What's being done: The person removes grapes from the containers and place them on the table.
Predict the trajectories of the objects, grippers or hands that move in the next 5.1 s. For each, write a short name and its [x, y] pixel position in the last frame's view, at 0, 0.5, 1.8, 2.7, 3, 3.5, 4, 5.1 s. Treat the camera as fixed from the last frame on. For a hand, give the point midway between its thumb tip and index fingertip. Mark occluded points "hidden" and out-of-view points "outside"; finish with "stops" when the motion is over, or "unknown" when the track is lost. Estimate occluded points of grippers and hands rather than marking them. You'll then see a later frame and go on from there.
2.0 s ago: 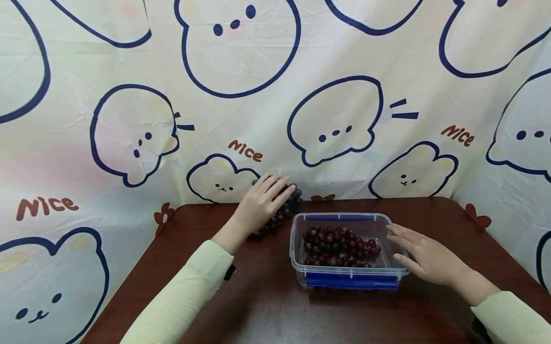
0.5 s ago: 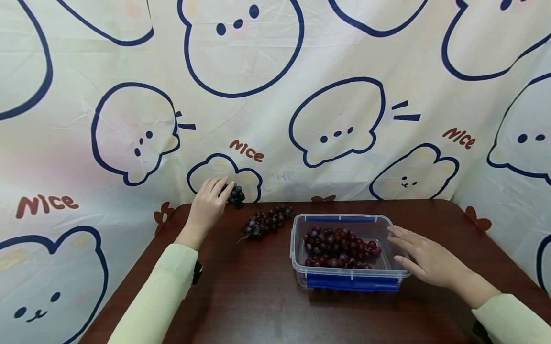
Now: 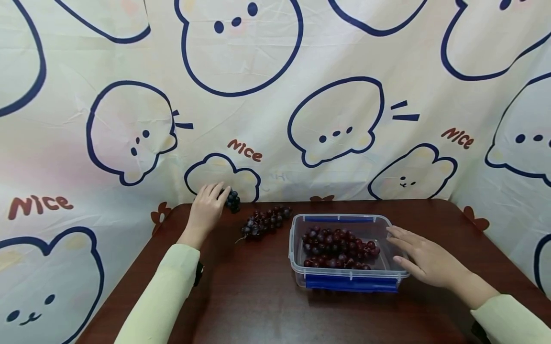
blue-black grape bunch: [224, 203] [223, 208] [221, 217] [218, 223] stops
left hand: [221, 192] [221, 196] [217, 207] [220, 217] [221, 217] [225, 218] [226, 220] [229, 212]

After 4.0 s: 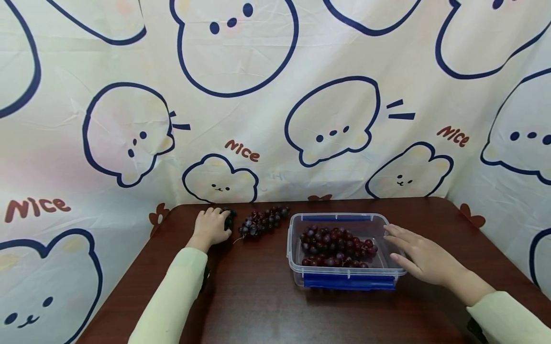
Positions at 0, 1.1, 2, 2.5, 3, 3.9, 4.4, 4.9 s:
left hand: [224, 220] [227, 212] [243, 207] [262, 207] [293, 215] [325, 229] [333, 234] [335, 235]

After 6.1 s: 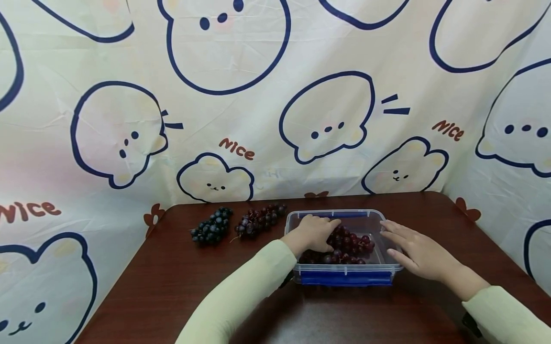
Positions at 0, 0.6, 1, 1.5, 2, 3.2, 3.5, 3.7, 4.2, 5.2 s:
large red grape bunch: [335, 240] [335, 240] [335, 240] [335, 240] [336, 238] [336, 228] [335, 224] [334, 223] [331, 219] [320, 212]
left hand: [332, 235] [330, 236] [329, 235] [331, 234] [334, 233] [332, 220] [330, 216] [330, 212] [329, 209] [319, 200]

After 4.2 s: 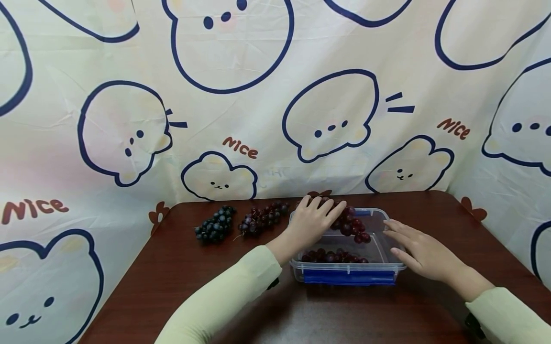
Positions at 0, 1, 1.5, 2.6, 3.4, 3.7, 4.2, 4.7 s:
large red grape bunch: [334, 218] [323, 210] [311, 207] [275, 202] [247, 205] [242, 208] [240, 213] [239, 218]
left hand: [332, 208] [321, 198] [310, 194] [273, 189] [240, 193] [235, 196] [231, 203] [229, 210]

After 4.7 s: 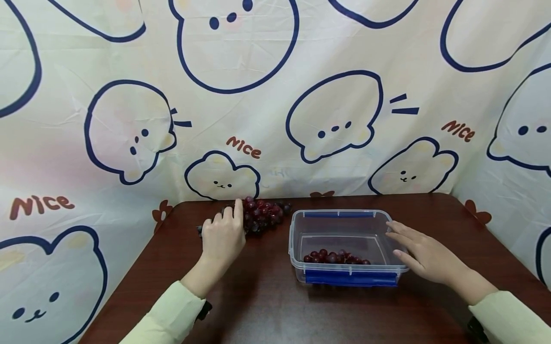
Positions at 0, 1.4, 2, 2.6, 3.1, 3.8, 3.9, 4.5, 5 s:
large red grape bunch: [242, 217] [246, 237] [249, 244] [251, 251] [252, 255] stops
left hand: [232, 210] [239, 228] [244, 233] [246, 239] [247, 242] [255, 253] [256, 253] [258, 253] [260, 250]

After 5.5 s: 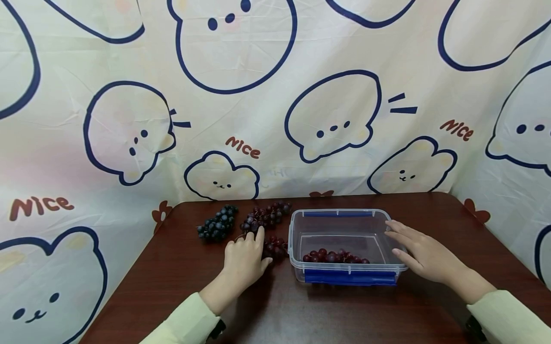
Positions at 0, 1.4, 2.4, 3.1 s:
left hand: [261, 244] [295, 226] [327, 236] [336, 247]

